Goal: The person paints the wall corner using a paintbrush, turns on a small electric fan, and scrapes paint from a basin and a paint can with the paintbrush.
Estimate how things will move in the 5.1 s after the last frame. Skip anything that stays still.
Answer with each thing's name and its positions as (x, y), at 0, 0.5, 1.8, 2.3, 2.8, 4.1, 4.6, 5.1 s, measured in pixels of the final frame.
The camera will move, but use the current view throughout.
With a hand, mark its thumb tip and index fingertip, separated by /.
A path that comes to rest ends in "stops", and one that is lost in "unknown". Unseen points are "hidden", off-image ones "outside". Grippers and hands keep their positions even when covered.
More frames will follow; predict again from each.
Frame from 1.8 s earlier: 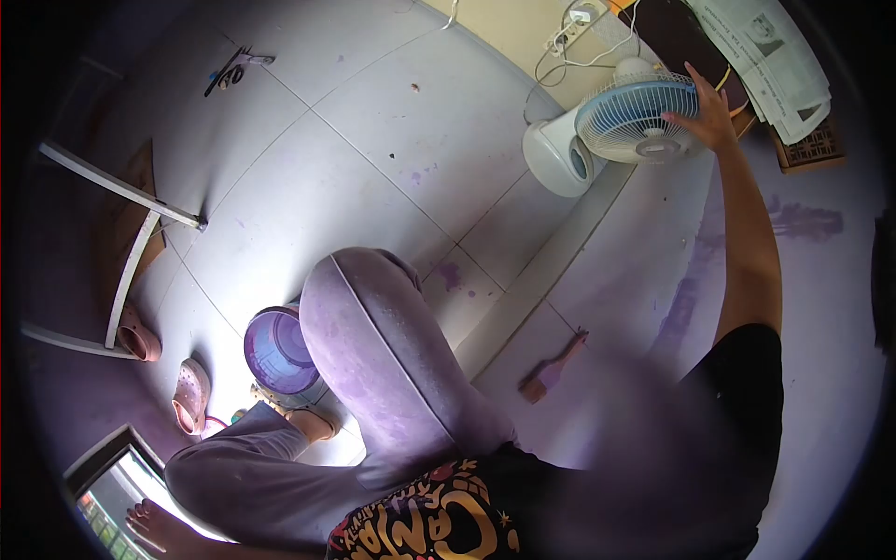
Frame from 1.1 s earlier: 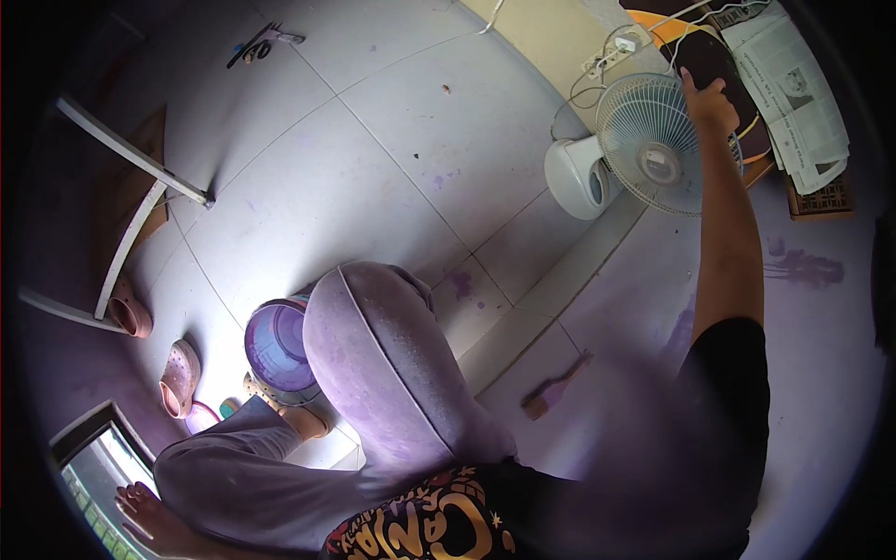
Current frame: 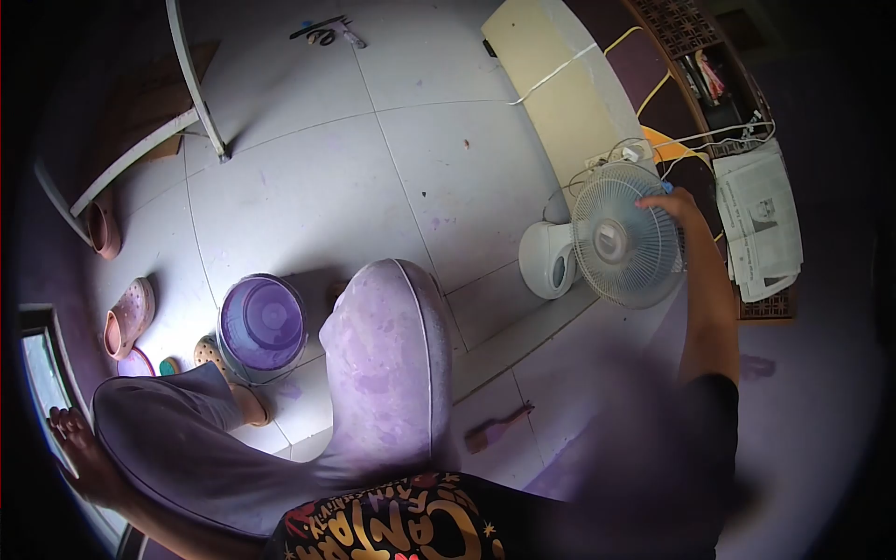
right hand: (643, 204)/(664, 198) (642, 160)/(669, 177) (656, 220)/(685, 194) (665, 209)/(688, 198) (655, 182)/(663, 181) (437, 335)/(447, 315) (477, 297)/(499, 267) (496, 286)/(501, 274)

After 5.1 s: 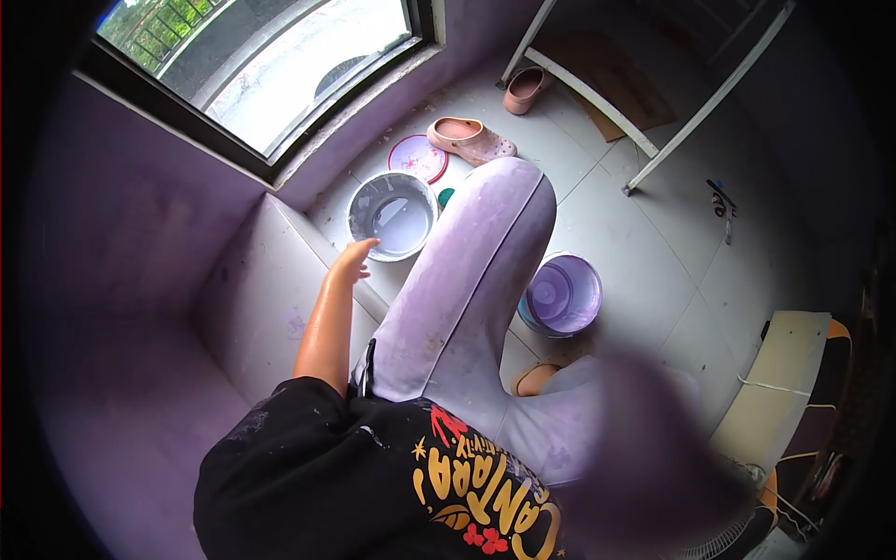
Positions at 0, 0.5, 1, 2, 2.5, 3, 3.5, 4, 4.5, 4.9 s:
paintbrush with red-tipped handle: hidden hidden hidden (809, 374) (729, 241) (737, 248) (704, 224) (724, 262) (692, 289) (699, 291)
gray plastic basin: (392, 217) (392, 217) (389, 186) (715, 102) (716, 206) (719, 199) (714, 200) stops
left hand: (379, 240)/(361, 244) (400, 234)/(404, 240) (368, 220)/(370, 225) (642, 90)/(641, 94) (661, 182)/(658, 173) stops
right hand: (696, 446)/(700, 444) (676, 486)/(674, 486) (661, 502)/(655, 504) (819, 417)/(825, 403) (740, 245)/(739, 244) (755, 241)/(746, 249) (730, 226)/(718, 227) (771, 260)/(758, 258) (743, 278)/(732, 276) (746, 280)/(737, 278)

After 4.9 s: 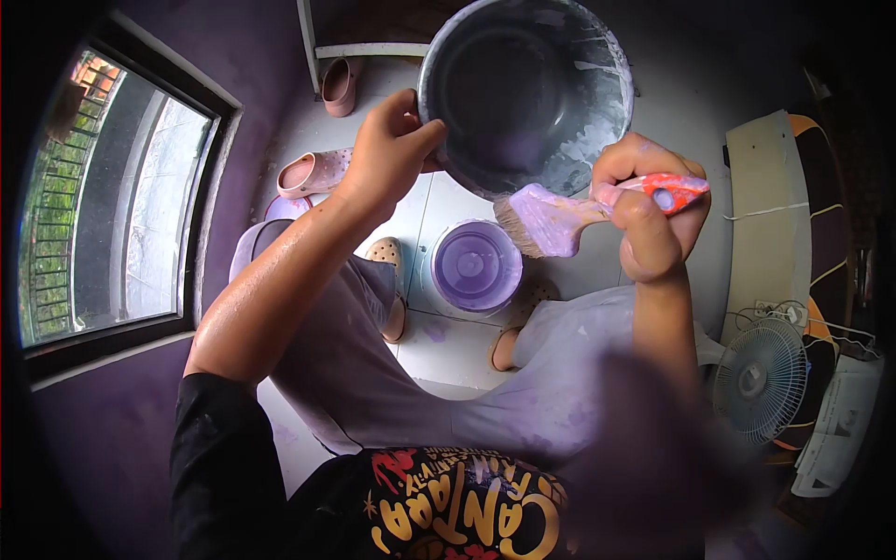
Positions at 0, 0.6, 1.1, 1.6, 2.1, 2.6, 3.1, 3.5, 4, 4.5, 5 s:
paintbrush with red-tipped handle: (584, 214) (605, 137) (538, 140) (585, 125) (601, 132) (606, 117) (566, 129) (539, 131) (569, 113) (619, 140) (591, 213)
gray plastic basin: (525, 98) (535, 104) (522, 114) (529, 117) (517, 101) (512, 92) (515, 99) (484, 77) (474, 56) (481, 66) (478, 70)
left hand: (447, 122)/(445, 110) (453, 129)/(451, 112) (447, 139)/(445, 123) (450, 131)/(445, 126) (439, 125)/(428, 123) (434, 116)/(425, 114) (438, 120)/(434, 116) (424, 109)/(423, 106) (410, 99)/(415, 93) stops
right hand: (617, 197)/(605, 195) (629, 113)/(623, 125) (555, 118)/(551, 136) (626, 102)/(613, 112) (617, 120)/(613, 126) (620, 113)/(621, 116) (597, 113)/(585, 123) (569, 115)/(559, 126) (640, 105)/(624, 107) (687, 113)/(670, 121) (652, 137)/(638, 157)

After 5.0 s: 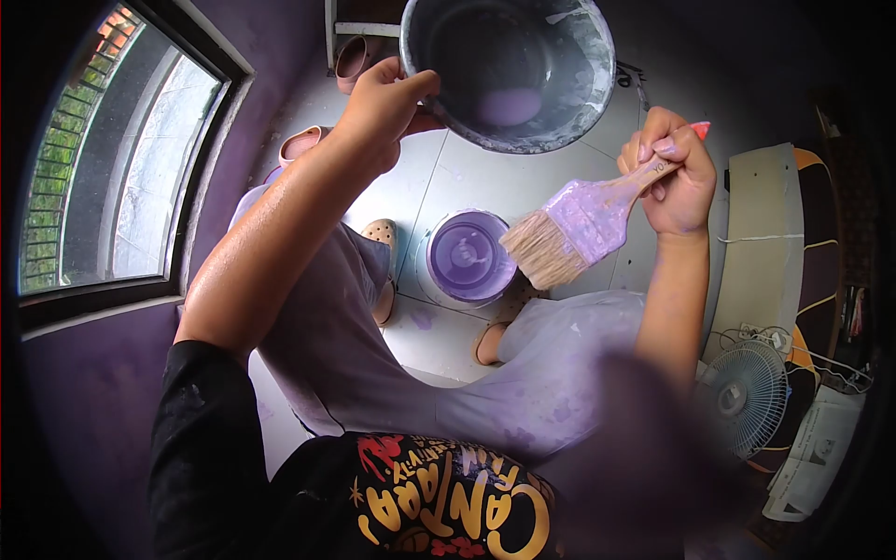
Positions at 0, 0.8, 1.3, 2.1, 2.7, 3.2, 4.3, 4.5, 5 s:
paintbrush with red-tipped handle: (605, 207) (633, 133) (618, 103) (631, 84) (545, 114) (665, 96) stops
gray plastic basin: (507, 59) (518, 66) (533, 71) (562, 108) (572, 110) (568, 98) (546, 77) stops
left hand: (437, 79)/(439, 77) (447, 88)/(444, 80) (456, 93)/(456, 85) (478, 116)/(484, 106) (479, 120)/(487, 111) (478, 112)/(482, 109) (474, 108)/(484, 107) (469, 109)/(473, 108) (472, 102)/(475, 94)
right hand: (670, 142)/(655, 159) (707, 121)/(688, 122) (648, 103)/(640, 97) (640, 96)/(646, 91) (558, 120)/(561, 112) (706, 108)/(690, 104) (706, 115)/(693, 117) (706, 112)/(693, 115) (709, 108)/(694, 110)

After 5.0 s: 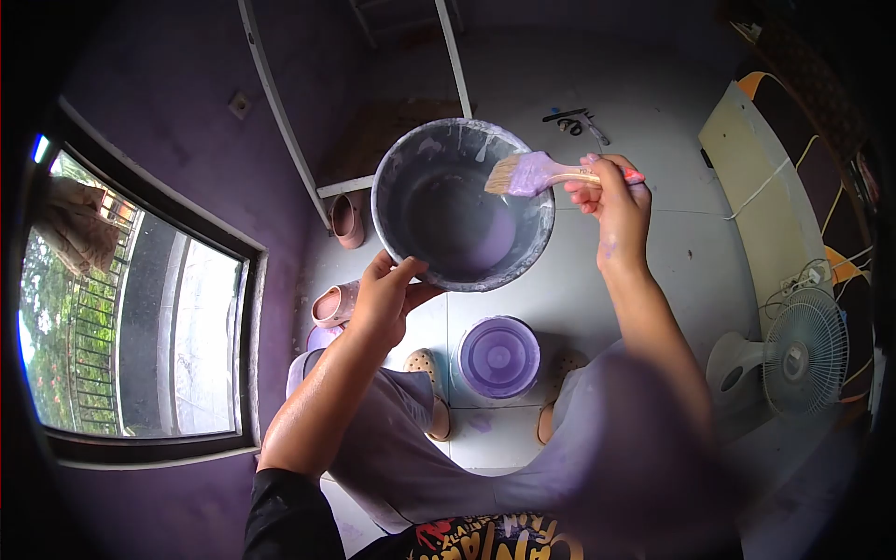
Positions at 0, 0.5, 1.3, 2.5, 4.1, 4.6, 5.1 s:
paintbrush with red-tipped handle: (552, 174) (523, 210) (539, 257) (541, 278) (528, 301) (527, 269) (526, 270)
gray plastic basin: (463, 204) (454, 196) (418, 195) (286, 432) hidden hidden hidden
blue can of purple paint: (498, 357) (498, 357) (498, 357) (498, 357) (500, 359) (498, 358) (519, 348)
left hand: (420, 259)/(423, 248) (413, 254)/(413, 237) (379, 234)/(380, 223) (325, 436)/(328, 436) (487, 380)/(476, 372) (481, 378)/(463, 373) (499, 361)/(483, 366)
right hand: (592, 157)/(585, 166) (534, 199)/(534, 202) (564, 175)/(559, 198) (534, 216)/(543, 246) (510, 249)/(529, 261) (516, 218)/(529, 239) (517, 218)/(530, 238)

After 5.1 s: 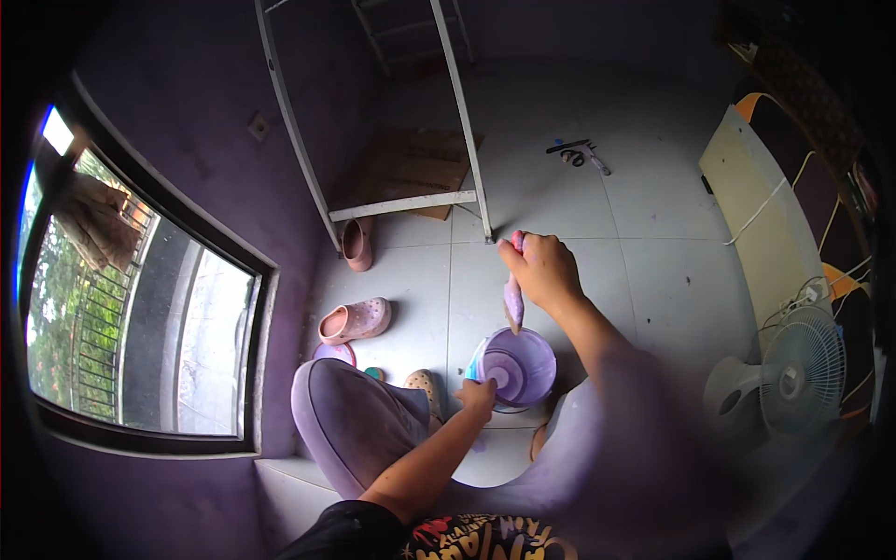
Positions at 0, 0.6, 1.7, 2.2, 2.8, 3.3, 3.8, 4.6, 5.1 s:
paintbrush with red-tipped handle: (514, 290) (523, 284) (455, 263) (435, 360) (470, 299) (477, 300) (434, 354) (447, 335) (467, 305)
blue can of purple paint: (514, 368) (529, 366) (370, 274) (447, 346) (458, 328) (456, 331) (461, 342) (457, 324) (459, 325)
left hand: (494, 381)/(479, 386) (511, 372)/(496, 375) (312, 272)/(313, 270) (407, 317)/(398, 303) (431, 318)/(417, 301) (422, 319)/(409, 304) (416, 321)/(406, 299) (394, 311)/(388, 285) (409, 311)/(398, 291)
right hand: (505, 242)/(518, 261) (517, 240)/(529, 258) (488, 251)/(491, 247) (440, 360)/(445, 357) (471, 302)/(477, 296) (469, 305)/(484, 308) (444, 353)/(449, 347) (450, 342)/(457, 332) (461, 308)/(464, 300)

